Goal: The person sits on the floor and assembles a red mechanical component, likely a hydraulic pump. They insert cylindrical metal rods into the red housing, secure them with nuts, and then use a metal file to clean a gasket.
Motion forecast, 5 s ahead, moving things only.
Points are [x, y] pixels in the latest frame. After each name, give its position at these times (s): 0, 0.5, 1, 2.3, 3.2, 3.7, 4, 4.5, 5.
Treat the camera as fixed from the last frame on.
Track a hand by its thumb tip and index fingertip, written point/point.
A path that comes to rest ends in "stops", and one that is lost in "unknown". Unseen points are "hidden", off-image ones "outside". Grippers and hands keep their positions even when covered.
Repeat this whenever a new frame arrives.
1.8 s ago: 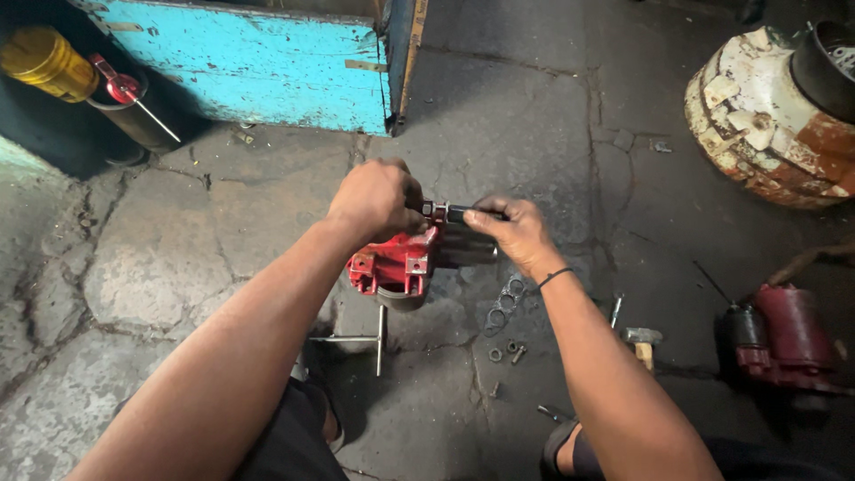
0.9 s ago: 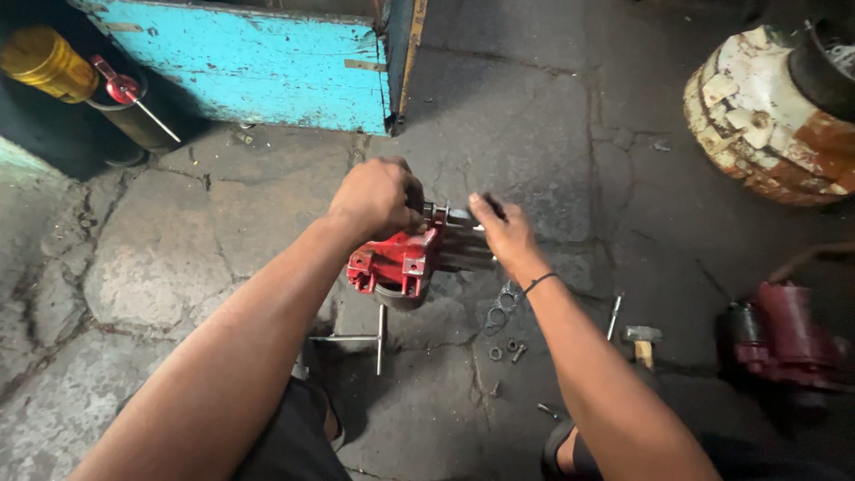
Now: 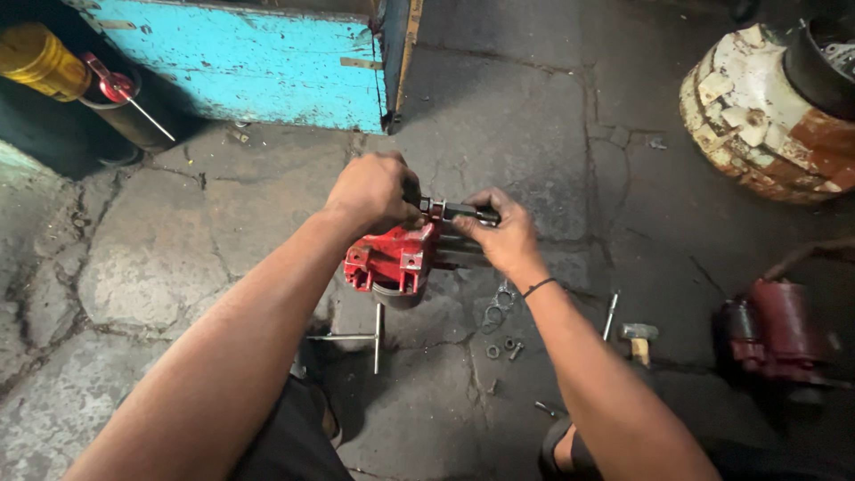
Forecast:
steel stud with long hex nut: [460, 211] [452, 213] [453, 213] [452, 213] [450, 211] [434, 208] [436, 208] [458, 203] [458, 203]
left hand: [413, 219]/[415, 196] [409, 224]/[409, 201] [410, 224]/[409, 201] [412, 225]/[411, 199] [414, 222]/[413, 197] [413, 221]/[413, 194] [415, 222]/[415, 195] [413, 212]/[410, 186] [419, 178]/[395, 142]
right hand: [459, 214]/[470, 209] [457, 209]/[469, 211] [464, 208]/[473, 212] [456, 216]/[465, 214] [457, 207]/[469, 206] [441, 178]/[454, 188] [445, 173]/[454, 184] [500, 161]/[486, 187] [530, 316]/[539, 322]

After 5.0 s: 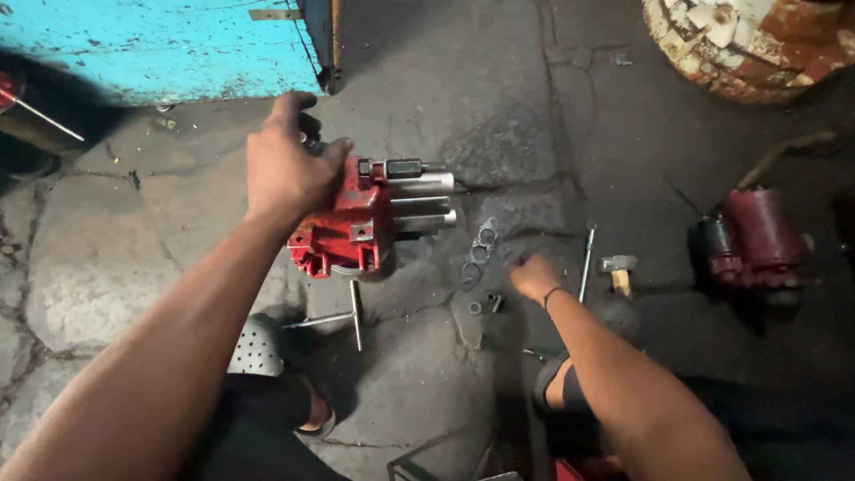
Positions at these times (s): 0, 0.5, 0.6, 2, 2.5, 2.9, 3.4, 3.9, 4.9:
red pump housing with three plungers: [347, 219] [354, 210] [352, 211] [316, 232] [319, 231] [326, 238] [319, 240] [323, 228] [316, 222]
steel stud with long hex nut: [403, 168] [403, 168] [403, 168] [403, 168] [403, 168] [403, 168] [247, 212] stops
left hand: [346, 144]/[311, 105] [313, 139]/[308, 134] [315, 139]/[313, 133] [243, 194]/[257, 197] [269, 196]/[279, 217] [248, 205]/[254, 196] [268, 228]/[253, 212] stops
right hand: [508, 267]/[518, 271] [444, 242]/[445, 236] [438, 235]/[437, 229] [346, 179]/[388, 157] [335, 193]/[369, 171] [382, 193]/[391, 161] [416, 207]/[423, 190] [465, 302]/[482, 294] [464, 304]/[469, 293]

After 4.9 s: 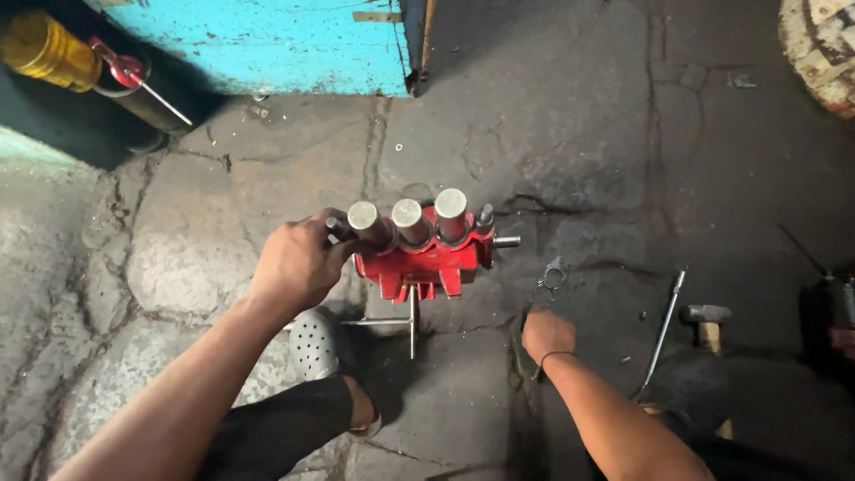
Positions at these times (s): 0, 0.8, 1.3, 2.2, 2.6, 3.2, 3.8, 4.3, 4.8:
dark three-hole gasket: [550, 282] [555, 285] [569, 269] [720, 333] [665, 330] [580, 236] [616, 225] [595, 266] [483, 251]
left hand: [352, 244]/[344, 224] [349, 244]/[340, 220] [339, 244]/[320, 205] [607, 347]/[604, 274] [580, 313]/[582, 295] [511, 268]/[523, 272] [486, 277]/[528, 248] [455, 285]/[505, 260] [399, 262]/[415, 266]
right hand: [529, 329]/[536, 317] [513, 327]/[537, 303] [572, 236]/[576, 247] [662, 332]/[629, 318] [620, 312]/[599, 313] [642, 308]/[669, 244] [642, 394]/[637, 322] [650, 467]/[652, 393] [658, 480]/[654, 402]

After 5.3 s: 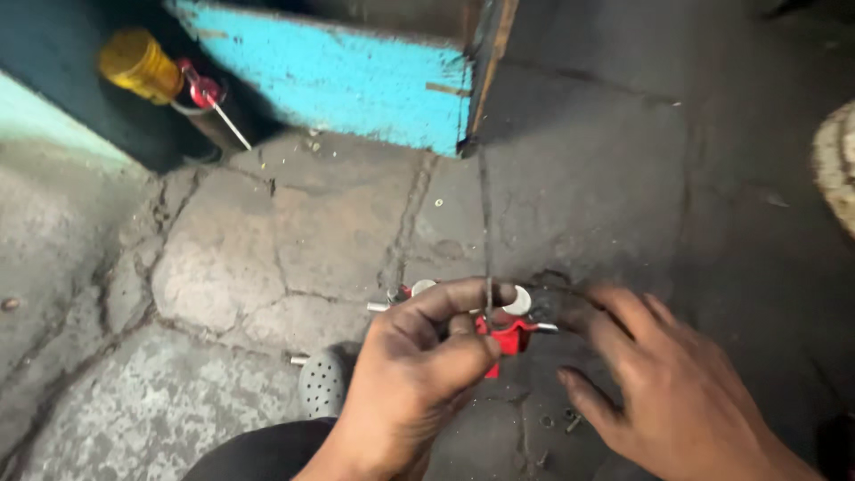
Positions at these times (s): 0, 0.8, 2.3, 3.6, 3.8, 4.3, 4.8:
dark three-hole gasket: [488, 261] [140, 312] [175, 254] [740, 329] [727, 314] [735, 317] [745, 324]
left hand: [490, 349]/[511, 301] [164, 376]/[165, 344] [227, 240]/[218, 250] [643, 290]/[660, 334] [626, 294]/[642, 332] [626, 300]/[647, 337] [633, 302]/[655, 336]
right hand: [573, 386]/[577, 320] [306, 233]/[305, 222] [215, 143]/[214, 129] outside outside outside outside

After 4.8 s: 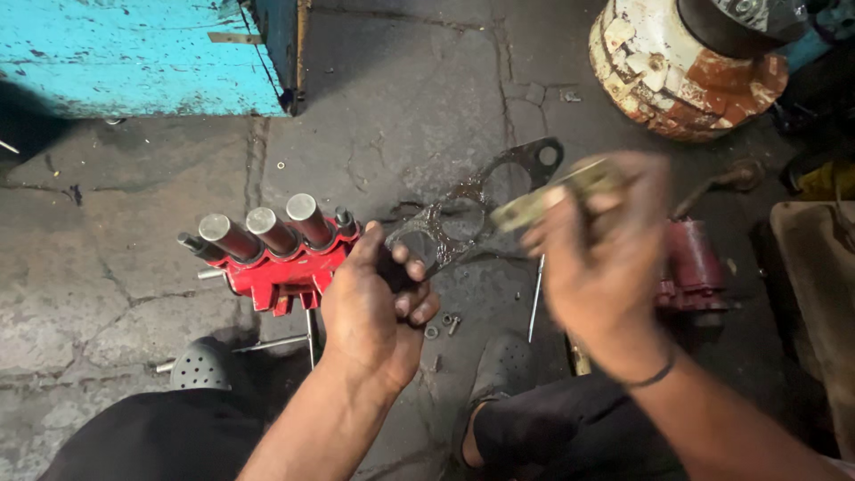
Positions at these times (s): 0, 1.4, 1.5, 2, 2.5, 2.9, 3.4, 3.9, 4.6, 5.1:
dark three-hole gasket: [464, 216] [469, 231] [469, 230] [465, 235] [465, 237] [464, 235] [446, 254] [458, 249] [455, 253] [454, 238]
flat brass-coloured metal strip: [550, 196] [619, 143] [619, 136] [534, 170] [559, 152] [551, 153] [476, 205] [492, 196] [478, 203] [500, 216]
left hand: [369, 226]/[391, 253] [371, 237]/[391, 254] [371, 236]/[393, 262] [367, 238]/[392, 264] [367, 237]/[392, 262] [367, 235]/[394, 260] [372, 233]/[402, 260] [372, 224]/[408, 259] [373, 226]/[410, 264] [364, 224]/[394, 262]
right hand: [556, 194]/[578, 182] [633, 143]/[662, 123] [624, 122]/[657, 115] [540, 169]/[568, 153] [562, 144]/[593, 128] [559, 150]/[588, 127] [474, 204]/[498, 191] [493, 188]/[512, 168] [483, 193]/[503, 181] [507, 217]/[520, 213]

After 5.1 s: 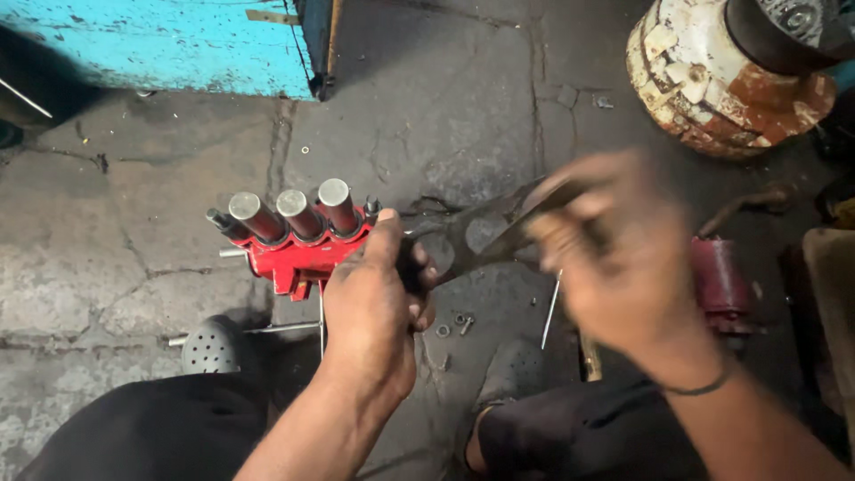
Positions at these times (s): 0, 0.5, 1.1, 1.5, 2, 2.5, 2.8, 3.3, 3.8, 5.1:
dark three-hole gasket: [478, 237] [486, 253] [480, 240] [476, 233] [478, 226] [478, 227] [480, 224] [476, 228] [467, 235] [466, 201]
flat brass-coloured metal strip: [532, 216] [553, 201] [554, 191] [571, 175] [592, 140] [543, 157] [576, 134] [531, 170] [500, 193] [520, 205]
left hand: [386, 215]/[415, 256] [389, 224]/[407, 256] [382, 215]/[405, 253] [374, 217]/[402, 256] [376, 217]/[410, 254] [378, 217]/[411, 252] [376, 220]/[409, 256] [379, 219]/[412, 255] [376, 220]/[403, 249] [361, 213]/[382, 232]
right hand: [539, 218]/[553, 215] [569, 171]/[588, 167] [552, 194]/[573, 190] [570, 173]/[601, 153] [600, 126]/[631, 123] [549, 150]/[576, 137] [581, 126]/[608, 108] [537, 159]/[564, 147] [498, 182]/[514, 163] [521, 206]/[542, 182]

